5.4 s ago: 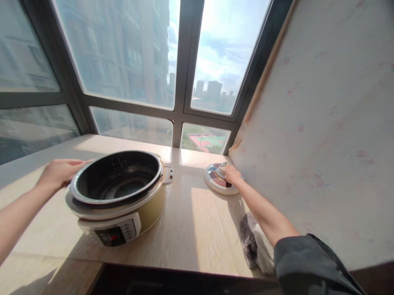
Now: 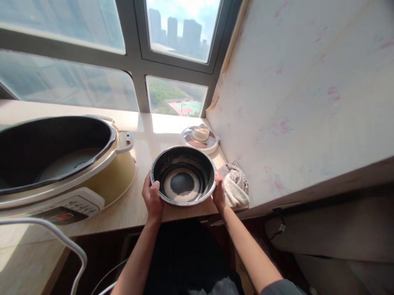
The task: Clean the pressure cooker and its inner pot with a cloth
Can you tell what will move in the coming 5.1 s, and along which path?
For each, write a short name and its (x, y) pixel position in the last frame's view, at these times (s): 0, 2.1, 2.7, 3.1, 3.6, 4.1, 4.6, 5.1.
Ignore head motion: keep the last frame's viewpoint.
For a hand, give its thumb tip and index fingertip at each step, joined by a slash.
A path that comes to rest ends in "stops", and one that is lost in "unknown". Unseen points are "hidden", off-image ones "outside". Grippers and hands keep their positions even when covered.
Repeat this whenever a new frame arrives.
gray and white cloth: (235, 185) (174, 189) (164, 189) (174, 199) (201, 194) (178, 160) (168, 181) (180, 192)
left hand: (157, 181)/(160, 171) (148, 181)/(156, 168) (150, 181)/(159, 177) (146, 178)/(159, 168) (161, 180)/(164, 167) (162, 183)/(165, 167) (161, 182)/(161, 169) (159, 180)/(159, 168)

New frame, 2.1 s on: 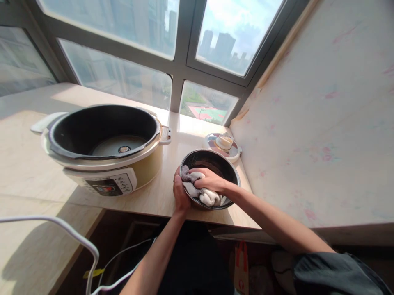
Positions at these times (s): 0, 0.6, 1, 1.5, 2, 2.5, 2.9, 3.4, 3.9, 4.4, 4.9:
gray and white cloth: (202, 188) (194, 187) (204, 198) (228, 200) (208, 163) (197, 179) (203, 193) (218, 175) (204, 174) (206, 191) (205, 192)
left hand: (177, 176)/(183, 165) (177, 175)/(184, 173) (177, 172)/(187, 166) (189, 177)/(192, 166) (189, 180)/(193, 165) (187, 179)/(187, 167) (186, 177)/(186, 166) (188, 181)/(187, 164) (188, 182)/(187, 163) (188, 180)/(190, 165) (188, 178)/(191, 165)
right hand: (195, 186)/(185, 177) (192, 184)/(181, 173) (205, 199)/(190, 195) (232, 199)/(216, 199) (208, 162)/(202, 157) (195, 178)/(186, 170) (190, 192)/(186, 183) (209, 185)/(208, 187) (189, 183)/(185, 181) (195, 194)/(189, 192) (192, 186)/(187, 180)

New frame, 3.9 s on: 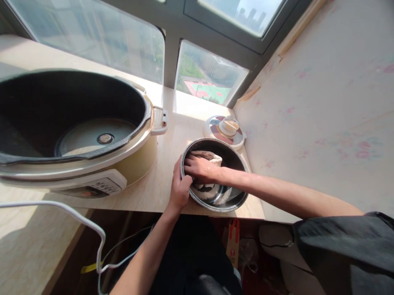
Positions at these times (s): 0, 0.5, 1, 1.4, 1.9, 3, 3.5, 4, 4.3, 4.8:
gray and white cloth: (206, 166) (210, 187) (209, 189) (218, 194) (218, 155) (239, 189) (205, 199) (173, 229) (130, 236) (162, 194)
left hand: (189, 177)/(187, 154) (189, 176)/(191, 158) (189, 174)/(192, 157) (187, 168)/(190, 155) (189, 173)/(193, 157) (191, 174)/(194, 163) unknown
right hand: (189, 176)/(184, 173) (196, 189)/(189, 187) (194, 182)/(188, 175) (210, 196)/(198, 191) (213, 164)/(208, 165) (231, 183)/(223, 176) (202, 184)/(198, 171) (181, 210)/(178, 174) (136, 257)/(120, 216) (251, 181)/(260, 161)

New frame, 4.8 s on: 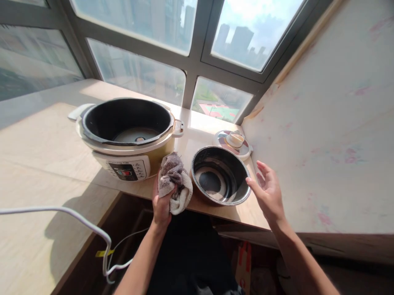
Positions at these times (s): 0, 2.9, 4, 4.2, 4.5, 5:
gold inner pot with black interior: (220, 176) (241, 184) (235, 173) (236, 172) (232, 170) (228, 170)
gray and white cloth: (175, 183) (195, 172) (185, 182) stops
left hand: (177, 183)/(163, 170) (199, 172)/(202, 170) (180, 183)/(181, 176) stops
right hand: (247, 177)/(256, 163) (259, 201)/(242, 191) (250, 196)/(251, 186) (249, 194)/(251, 185) (244, 191)/(247, 180) (239, 189)/(241, 180)

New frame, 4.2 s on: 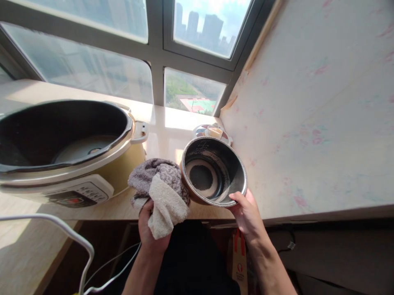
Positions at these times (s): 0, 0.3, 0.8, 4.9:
gold inner pot with black interior: (213, 172) (208, 171) (205, 171) (182, 173)
gray and white cloth: (160, 193) (158, 193) (159, 191) (207, 140)
left hand: (155, 196)/(156, 187) (154, 196)/(154, 185) (156, 193)/(156, 184) (159, 197)/(151, 197)
right hand: (229, 193)/(232, 181) (224, 191)/(227, 177) (220, 189)/(222, 178) (200, 139)/(188, 133)

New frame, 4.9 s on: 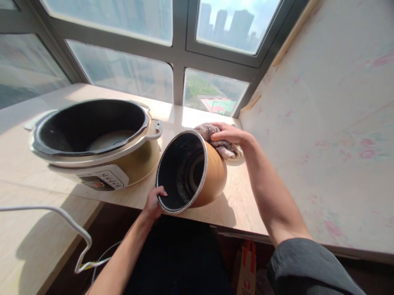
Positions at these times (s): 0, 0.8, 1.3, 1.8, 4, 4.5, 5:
gold inner pot with black interior: (191, 172) (196, 186) (190, 180) (191, 177) (252, 179) (239, 177) (239, 177)
gray and white cloth: (220, 142) (225, 138) (228, 203) (239, 213) hidden hidden (186, 190)
left hand: (167, 192)/(160, 191) (169, 195)/(165, 195) (168, 194)/(163, 196) (169, 192)/(163, 194) (223, 171)/(220, 165) (208, 168)/(208, 166) (166, 229)/(180, 166)
right hand: (212, 139)/(201, 132) (220, 144)/(220, 126) (217, 212)/(236, 200) (236, 215)/(252, 201) unknown

